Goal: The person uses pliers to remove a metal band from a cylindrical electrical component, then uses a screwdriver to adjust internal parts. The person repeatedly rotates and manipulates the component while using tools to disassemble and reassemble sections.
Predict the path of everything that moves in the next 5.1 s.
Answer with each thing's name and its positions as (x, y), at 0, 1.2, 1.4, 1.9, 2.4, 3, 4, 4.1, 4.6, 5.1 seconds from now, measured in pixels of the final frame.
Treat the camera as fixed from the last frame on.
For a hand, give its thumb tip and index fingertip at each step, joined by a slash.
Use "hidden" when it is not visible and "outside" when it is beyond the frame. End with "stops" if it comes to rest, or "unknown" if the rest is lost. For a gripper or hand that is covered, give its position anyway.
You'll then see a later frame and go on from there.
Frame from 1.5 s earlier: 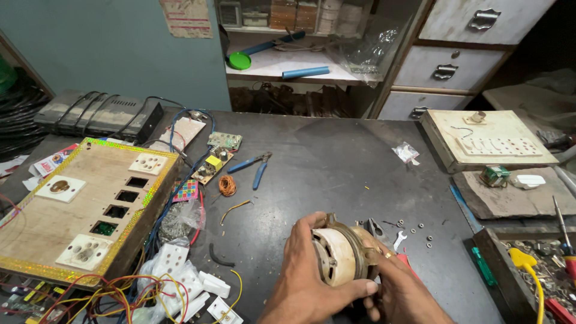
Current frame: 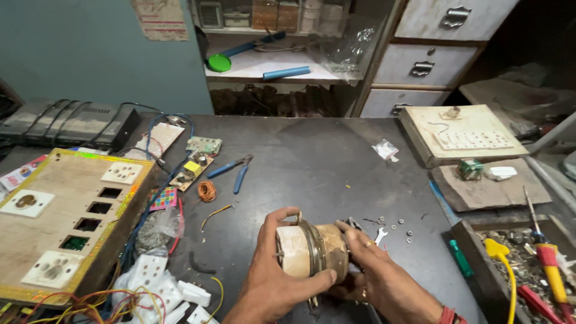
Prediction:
cylindrical electric motor with metal band: (311, 252) (306, 247) (305, 253) (302, 245) (302, 251) (320, 261) (304, 270) (305, 264) (300, 251) (305, 234)
red-handled pliers: hidden (372, 262) (356, 288) (368, 274) (381, 268) (370, 277) (364, 287) stops
left hand: (330, 278)/(295, 213) (323, 274)/(283, 209) (321, 276)/(282, 210) (320, 267)/(282, 210) (321, 273)/(288, 212) (337, 288)/(302, 224) (312, 315)/(278, 221) (318, 304)/(285, 219) (309, 290)/(282, 220) (328, 266)/(275, 210)
right hand: (359, 237)/(342, 233) (384, 303)/(377, 274) (374, 306)/(368, 275) (369, 304)/(370, 265) (380, 304)/(389, 260) (343, 270)/(346, 243) (324, 250)/(305, 231) (319, 241)/(299, 225) (413, 228)/(405, 218) (417, 242)/(419, 238)

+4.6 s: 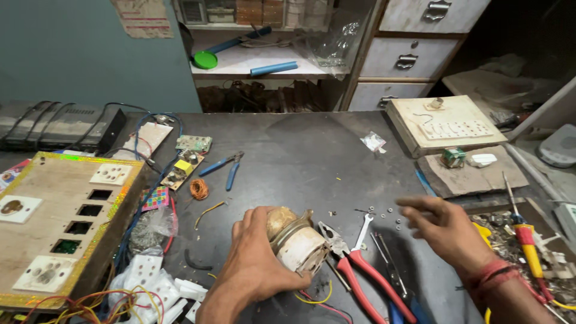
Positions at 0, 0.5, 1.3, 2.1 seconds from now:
cylindrical electric motor with metal band: (294, 240) (299, 224) stops
left hand: (305, 278)/(275, 212) (323, 254)/(268, 202) (321, 251)/(267, 203) (323, 255)/(263, 201)
right hand: (404, 214)/(396, 205) (408, 227)/(410, 224) (390, 245)/(387, 245) (370, 221)/(365, 215)

